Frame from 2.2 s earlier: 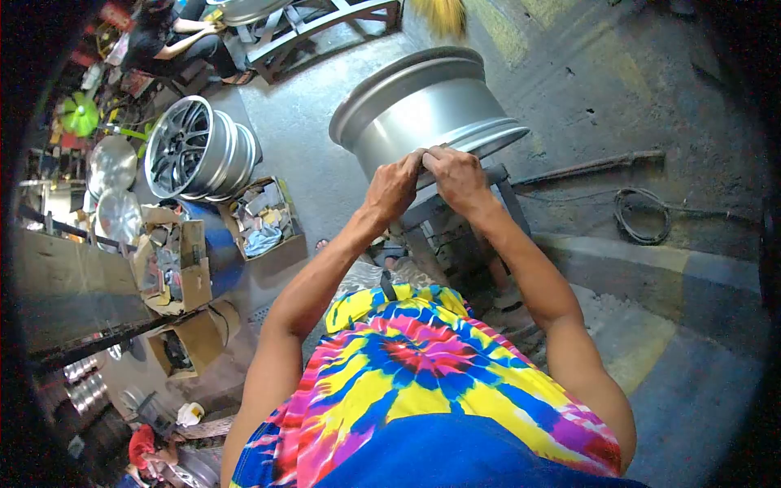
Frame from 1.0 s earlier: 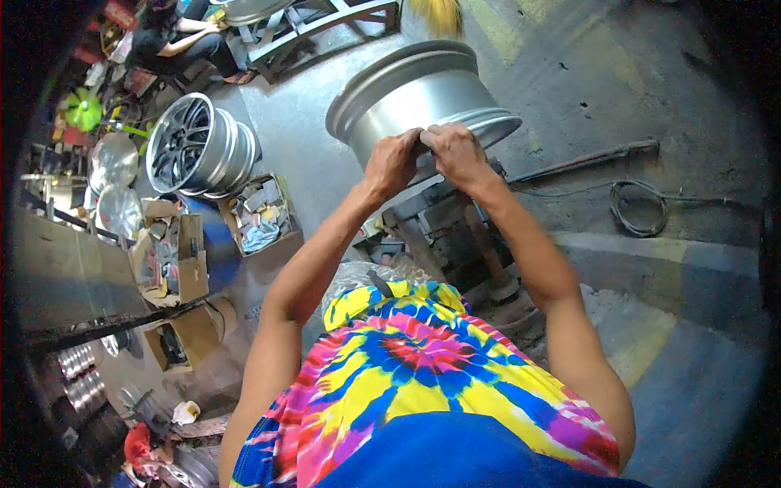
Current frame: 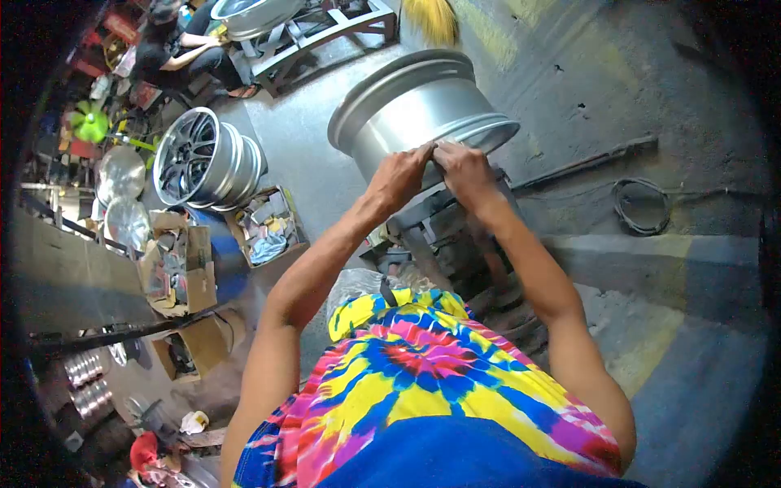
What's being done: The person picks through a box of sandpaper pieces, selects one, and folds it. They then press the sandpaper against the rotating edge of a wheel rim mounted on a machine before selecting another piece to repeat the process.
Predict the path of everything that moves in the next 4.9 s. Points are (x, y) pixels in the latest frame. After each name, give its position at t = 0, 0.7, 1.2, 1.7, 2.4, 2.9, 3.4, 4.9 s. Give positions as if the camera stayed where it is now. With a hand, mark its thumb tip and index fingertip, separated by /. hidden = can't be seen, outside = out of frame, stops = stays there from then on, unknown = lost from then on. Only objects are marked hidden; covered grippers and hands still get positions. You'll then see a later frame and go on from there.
small dark gray sandpaper piece: (434, 148) (455, 145) (457, 144) (437, 137) (391, 116) (385, 100) (383, 96) (380, 87)
left hand: (421, 165)/(429, 148) (428, 170)/(446, 143) (431, 169)/(449, 145) (424, 158)/(435, 136) (378, 130)/(387, 112) (372, 120)/(381, 98) (370, 119)/(377, 98) (371, 107)/(377, 85)
right hand: (446, 163)/(437, 158) (452, 166)/(452, 150) (455, 164)/(454, 150) (450, 147)/(442, 143) (397, 118)/(397, 118) (397, 107)/(395, 107) (397, 107)/(392, 106) (392, 98)/(386, 94)

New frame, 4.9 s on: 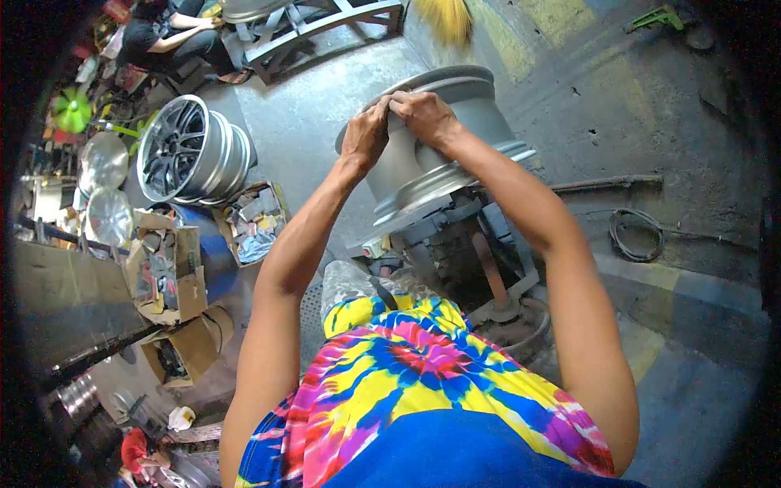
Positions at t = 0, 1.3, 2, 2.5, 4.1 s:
small dark gray sandpaper piece: (390, 99) (404, 83) (409, 160) (424, 191) (425, 194)
left hand: (379, 118)/(387, 96) (380, 103)/(396, 82) (399, 169)/(409, 156) (428, 200)/(431, 187) (418, 206)/(431, 193)
right hand: (402, 112)/(396, 106) (409, 99)/(404, 93) (418, 160)/(419, 161) (502, 172)/(495, 160) (415, 259)/(414, 240)

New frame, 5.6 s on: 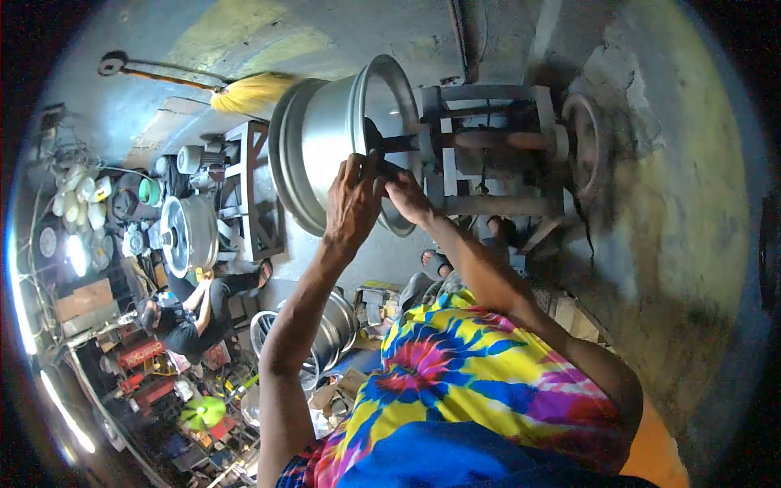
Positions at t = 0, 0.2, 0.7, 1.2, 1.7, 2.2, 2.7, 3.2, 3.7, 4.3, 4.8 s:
small dark gray sandpaper piece: (381, 171) (397, 166) (405, 179) (409, 201) (411, 201) (399, 190) (386, 177) (392, 184) (402, 185) (403, 191) (402, 193)
left hand: (379, 184)/(377, 156) (390, 180)/(399, 160) (399, 175)/(399, 163) (396, 207)/(395, 196) (398, 201)/(392, 191) (398, 169)/(394, 145) (377, 166)/(379, 162) (382, 171)/(384, 169) (392, 177)/(401, 162) (390, 175)/(424, 156) (391, 183)/(393, 176)
right hand: (378, 175)/(371, 177) (384, 174)/(374, 169) (387, 182)/(378, 184) (384, 202)/(386, 193) (382, 202)/(382, 194) (369, 182)/(375, 170) (377, 176)/(380, 171) (381, 185)/(383, 173) (387, 192)/(383, 186) (381, 193)/(383, 192) (380, 196)/(388, 190)

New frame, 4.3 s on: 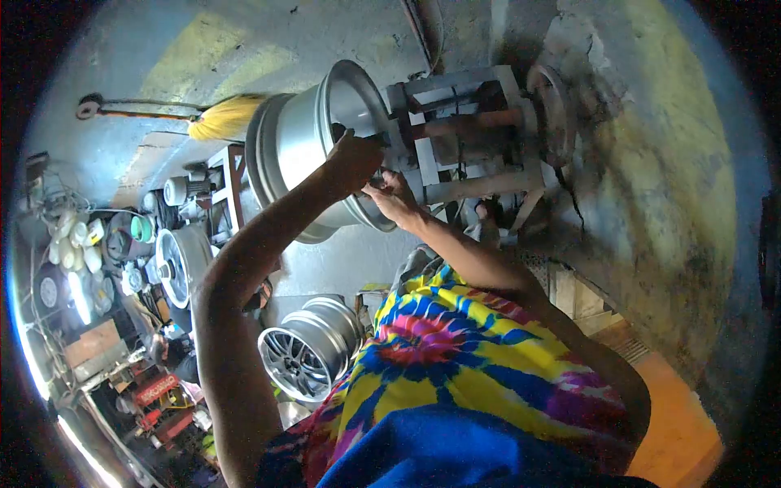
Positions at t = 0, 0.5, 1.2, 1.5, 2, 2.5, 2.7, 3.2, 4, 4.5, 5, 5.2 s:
small dark gray sandpaper piece: (378, 178) (379, 181) (384, 143) (389, 141) (376, 178) (377, 185) (378, 187) (376, 191) (370, 180) (377, 189) stops
left hand: (364, 166)/(393, 143) (366, 173)/(367, 166) (372, 136)/(367, 127) (371, 148)/(378, 135) (359, 169)/(389, 140) (357, 176)/(375, 159) (365, 178)/(373, 171) (369, 177)/(380, 172) (361, 167)/(360, 166) (369, 178)/(366, 173) stops
right hand: (358, 184)/(360, 184) (359, 188)/(366, 182) (382, 158)/(385, 159) (379, 146)/(377, 140) (363, 192)/(374, 184) (358, 192)/(367, 188) (360, 193)/(367, 180) (361, 190)/(366, 182) (356, 182)/(362, 178) (363, 192)/(365, 193) (358, 183)/(358, 191) (360, 185)/(361, 194)

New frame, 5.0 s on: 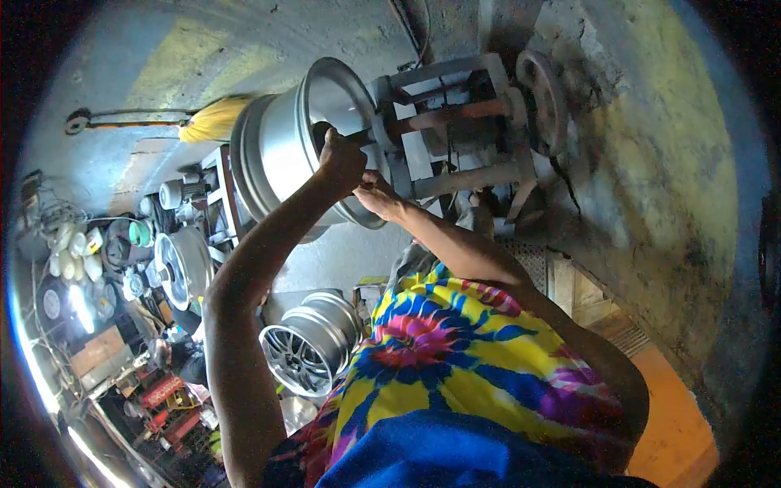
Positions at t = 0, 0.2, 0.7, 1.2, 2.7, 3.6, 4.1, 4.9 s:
left hand: (347, 177)/(344, 170) (350, 177)/(347, 171) (363, 190)/(363, 182) (419, 267)/(415, 265) (438, 256)/(430, 257) (405, 278)/(398, 280) (411, 284)/(403, 286) (410, 289)/(403, 288)
right hand: (343, 182)/(344, 190) (345, 184)/(347, 193) (353, 199)/(347, 191) (345, 198)/(341, 194) (320, 196)/(318, 197) (320, 191)/(316, 191) (315, 182)/(310, 181) (310, 171)/(308, 162)

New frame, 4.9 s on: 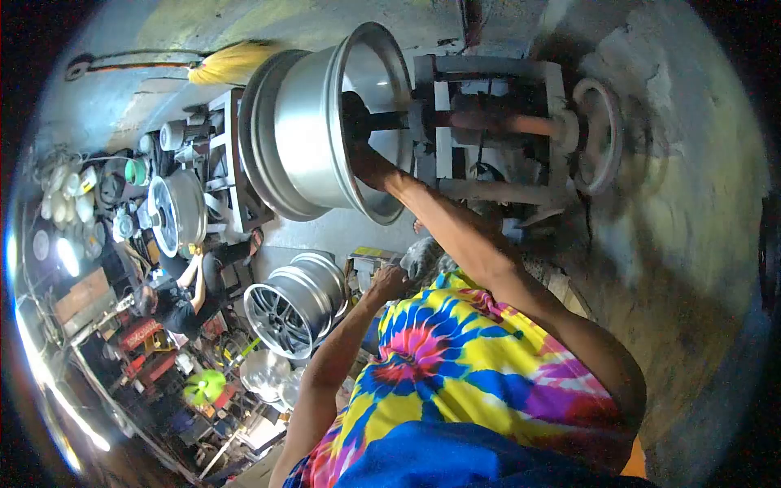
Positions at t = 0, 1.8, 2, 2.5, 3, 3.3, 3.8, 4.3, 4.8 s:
small dark gray sandpaper piece: hidden (359, 168) (362, 177) (362, 168) (353, 112) (357, 111) (358, 101) (331, 103) (327, 115)
left hand: (410, 286)/(403, 282) (352, 125)/(335, 102) (349, 116)/(337, 94) (344, 115)/(334, 95) (329, 115)/(333, 101) (328, 119)/(333, 104) (336, 115)/(335, 100) (338, 117)/(327, 88) (342, 149)/(337, 127)
right hand: (329, 153)/(328, 141) (352, 167)/(346, 167) (366, 189)/(352, 181) (359, 175)/(347, 166) (353, 113)/(350, 110) (355, 120)/(354, 117) (356, 105)/(345, 105) (346, 117)/(336, 106) (356, 117)/(325, 111)

